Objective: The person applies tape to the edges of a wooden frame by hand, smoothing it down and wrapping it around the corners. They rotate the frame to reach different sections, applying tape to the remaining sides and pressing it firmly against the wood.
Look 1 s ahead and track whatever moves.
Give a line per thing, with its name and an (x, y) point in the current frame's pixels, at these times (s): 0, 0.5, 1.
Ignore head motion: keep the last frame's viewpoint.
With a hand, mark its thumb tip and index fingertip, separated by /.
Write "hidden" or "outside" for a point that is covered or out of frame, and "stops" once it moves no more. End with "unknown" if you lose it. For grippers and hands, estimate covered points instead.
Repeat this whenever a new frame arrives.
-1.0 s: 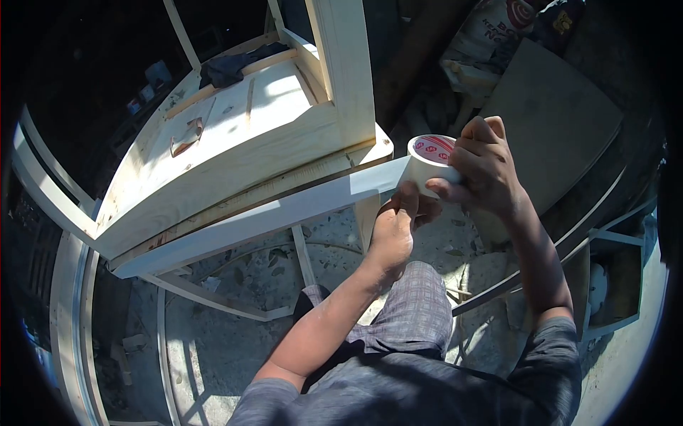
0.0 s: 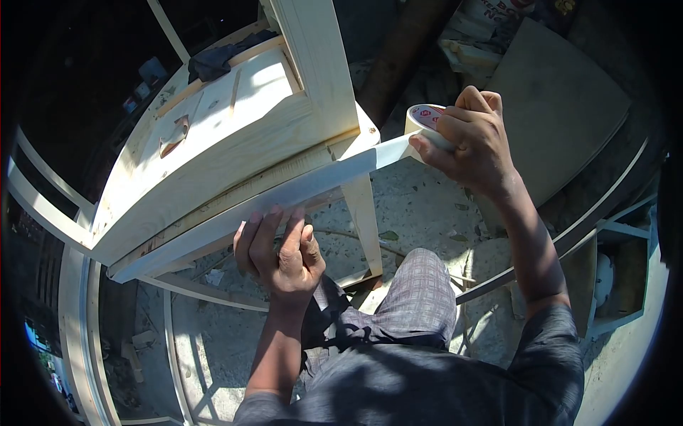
roll of masking tape: (430, 129) (405, 124) (412, 114)
left hand: (310, 228)/(299, 216) (361, 201)/(366, 168) (109, 281)/(103, 273)
right hand: (415, 146)/(438, 136) (403, 125)/(424, 119) (415, 115)/(442, 113)

